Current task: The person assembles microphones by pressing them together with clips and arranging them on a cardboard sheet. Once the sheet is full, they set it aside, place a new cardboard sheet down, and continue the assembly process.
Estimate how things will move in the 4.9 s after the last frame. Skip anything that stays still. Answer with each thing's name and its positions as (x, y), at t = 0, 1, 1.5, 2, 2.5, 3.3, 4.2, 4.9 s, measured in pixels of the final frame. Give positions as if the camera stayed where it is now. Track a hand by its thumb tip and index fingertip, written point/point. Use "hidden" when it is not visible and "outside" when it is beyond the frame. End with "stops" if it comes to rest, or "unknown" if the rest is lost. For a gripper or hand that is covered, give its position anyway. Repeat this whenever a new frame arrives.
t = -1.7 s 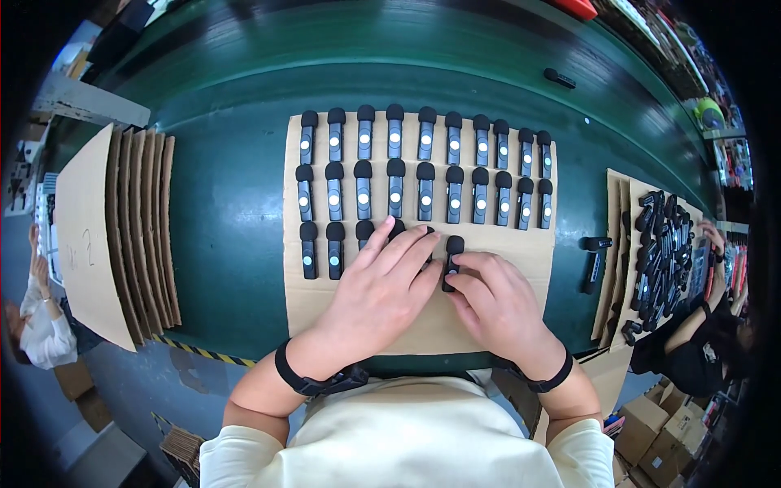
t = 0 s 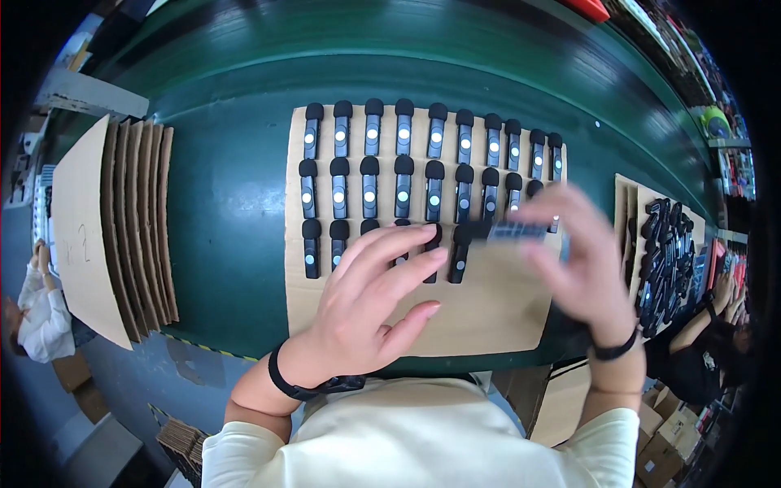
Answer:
black clip-on microphone: (503, 231) (464, 332) (462, 329) (459, 328) (498, 306) (489, 252) stops
black clip-on microphone: (605, 250) (605, 250) (605, 250) (605, 250) (605, 250) (605, 250) (595, 244) (469, 328)
left hand: (433, 304)/(440, 263) (427, 329)/(437, 307) (429, 330)/(437, 304) (438, 331)/(442, 306) (437, 315)/(441, 308) (439, 322)/(427, 315) (439, 332)/(416, 321) (438, 334)/(447, 302)
right hand: (524, 239)/(517, 207) (449, 328)/(459, 305) (447, 327)/(459, 303) (457, 327)/(469, 311) (488, 312)/(500, 298) (494, 288)/(496, 269) (598, 255)/(602, 237) (461, 331)/(470, 308)

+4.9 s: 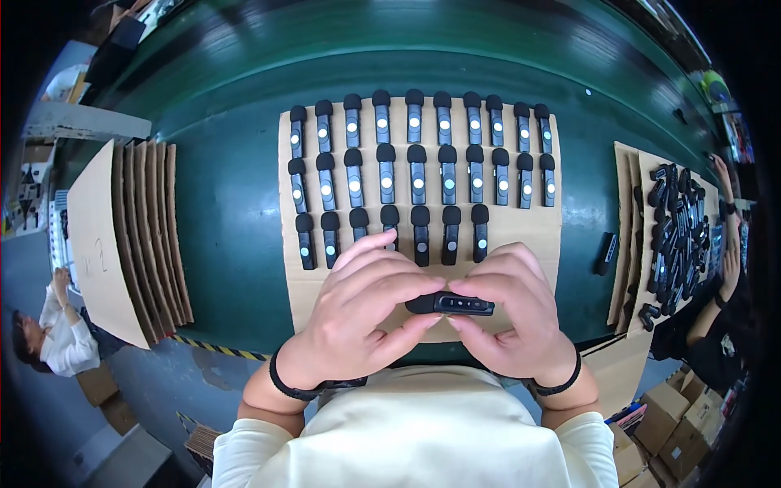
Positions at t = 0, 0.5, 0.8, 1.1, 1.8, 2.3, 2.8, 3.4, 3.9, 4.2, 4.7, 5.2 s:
black clip-on microphone: (449, 304) (447, 305) (447, 300) (460, 299) (504, 254) (505, 225) stops
black clip-on microphone: (605, 254) (605, 254) (605, 254) (605, 254) (605, 254) (605, 254) (594, 246) (480, 274) (495, 280) (495, 281) (491, 289) (543, 251)
left hand: (432, 317)/(437, 282) (431, 314)/(435, 288) (435, 312)/(437, 285) (443, 309)/(443, 282) (468, 277)/(491, 244) (468, 280)/(485, 253) (470, 286)/(485, 261) (453, 303)/(455, 257) (462, 291)/(469, 266) (462, 293)/(468, 269) (466, 303)/(474, 273) (442, 300)/(447, 278)
right hand: (456, 313)/(459, 286) (451, 314)/(459, 291) (457, 310)/(462, 293) (471, 312)/(473, 291) (506, 290)/(507, 276) (535, 271)/(545, 255) (590, 270)/(602, 261) (500, 291)/(514, 272) (501, 280)/(506, 248) (494, 275)/(494, 243) (481, 302)/(487, 281) (539, 280)/(548, 270)

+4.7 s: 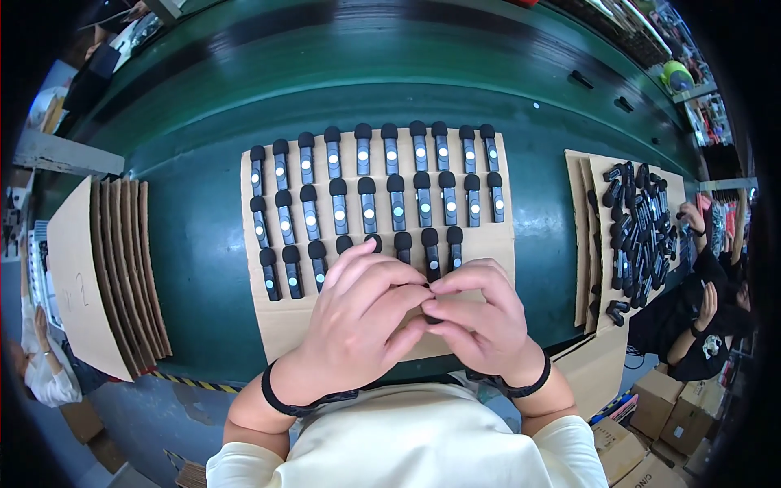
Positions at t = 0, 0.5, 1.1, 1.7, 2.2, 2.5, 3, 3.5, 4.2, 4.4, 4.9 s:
black clip-on microphone: (433, 306) (491, 267) (477, 253) (473, 240) stops
black clip-on microphone: (581, 79) (581, 79) (581, 79) (581, 79) (534, 52) (497, 20) (417, 294) (407, 305) (402, 283) (404, 288) (407, 303)
left hand: (422, 322)/(425, 294) (400, 321)/(401, 300) (395, 322)/(396, 304) (393, 314)/(392, 297) (386, 308)/(386, 295) (385, 312)/(385, 297) (411, 315)/(408, 277) (412, 320)/(404, 289) (403, 308)/(405, 275) stops
right hand: (436, 319)/(438, 300) (498, 293)/(505, 282) (482, 286)/(484, 270) (537, 106)/(540, 82) (541, 73)/(548, 64) (513, 91)/(511, 79) (422, 319)/(432, 273) (414, 330)/(425, 289) (413, 309)/(424, 271) (413, 307)/(428, 276) (412, 304)/(428, 278)

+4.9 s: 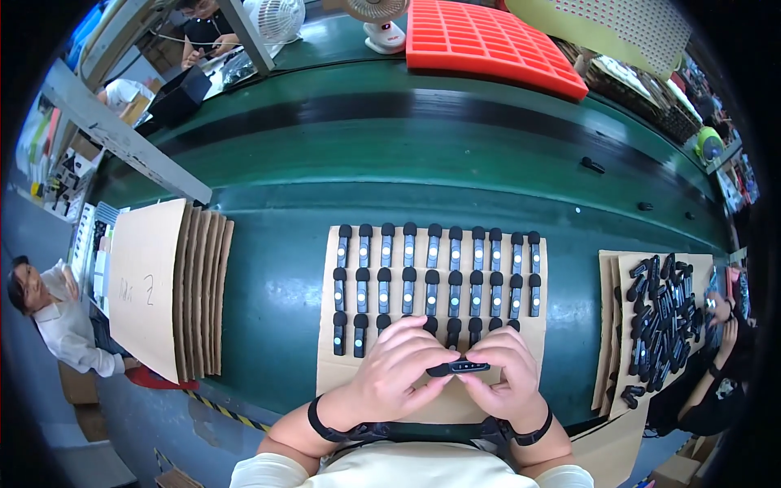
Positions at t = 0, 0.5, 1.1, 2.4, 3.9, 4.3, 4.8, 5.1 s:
black clip-on microphone: (458, 367) (461, 361) (536, 337) (530, 334) stops
black clip-on microphone: (593, 165) (593, 165) (593, 165) (593, 165) (481, 347) (455, 370) stops
right hand: (454, 374)/(471, 354) (461, 375)/(474, 355) (533, 361)/(543, 351) (574, 215)/(571, 197) (495, 356)/(496, 332) (468, 384)/(474, 365) stops

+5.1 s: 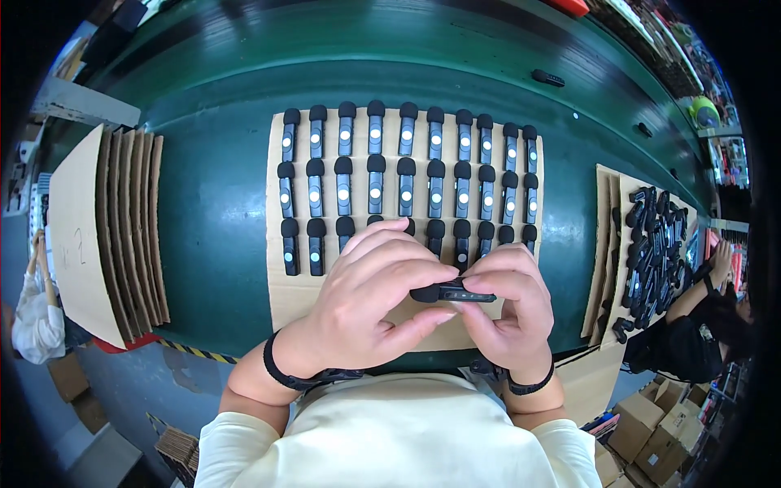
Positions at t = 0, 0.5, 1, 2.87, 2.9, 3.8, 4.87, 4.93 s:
black clip-on microphone: (453, 293) (452, 299) (438, 323) (286, 293) stops
black clip-on microphone: (548, 78) (548, 78) (548, 78) (548, 78) (548, 78) (397, 44) (328, 317) (328, 319)
black clip-on microphone: (644, 129) (644, 129) (644, 129) (644, 129) (644, 129) (585, 87) (474, 362) (459, 360)
left hand: (436, 303)/(449, 277) (444, 309)/(450, 281) (425, 312)/(448, 290) (254, 242)/(241, 198) (253, 215)/(244, 172) (384, 49)/(381, 36) (328, 332)/(323, 303) (329, 333)/(322, 305)
right hand: (453, 302)/(472, 278) (451, 312)/(464, 285) (445, 330)/(451, 302) (555, 230)/(557, 205) (562, 214)/(564, 189) (591, 99)/(591, 86) (438, 330)/(449, 304) (433, 333)/(444, 305)

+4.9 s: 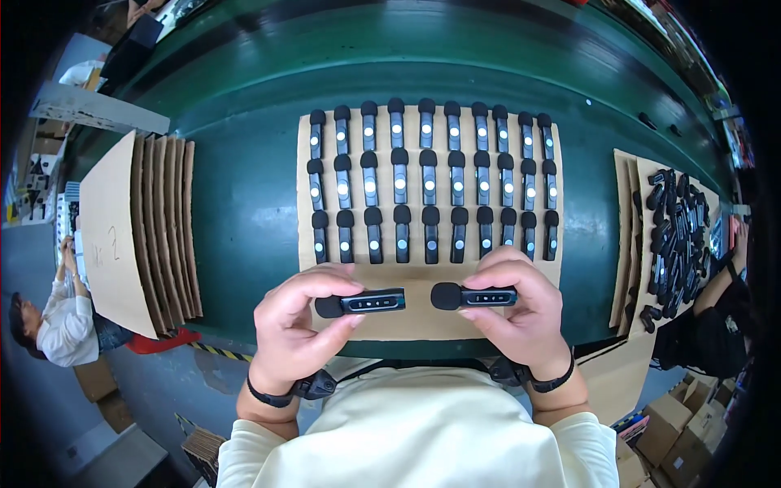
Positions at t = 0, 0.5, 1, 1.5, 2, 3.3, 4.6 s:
black clip-on microphone: (360, 303) (380, 312) (382, 314) (386, 309) (392, 300) (369, 317) (354, 290)
black clip-on microphone: (473, 296) (455, 307) (460, 308) (459, 305) (454, 297) (389, 319) (382, 291)
left hand: (360, 316)/(354, 287) (382, 325)/(374, 296) (386, 328)/(382, 300) (390, 320)/(391, 295) (392, 311)/(393, 278) (369, 335)/(369, 319) (349, 326)/(356, 316)
right hand: (461, 315)/(470, 286) (452, 320)/(457, 293) (455, 320)/(460, 295) (460, 320)/(467, 296) (461, 309)/(465, 280) (406, 332)/(399, 317) (499, 234)/(495, 208)

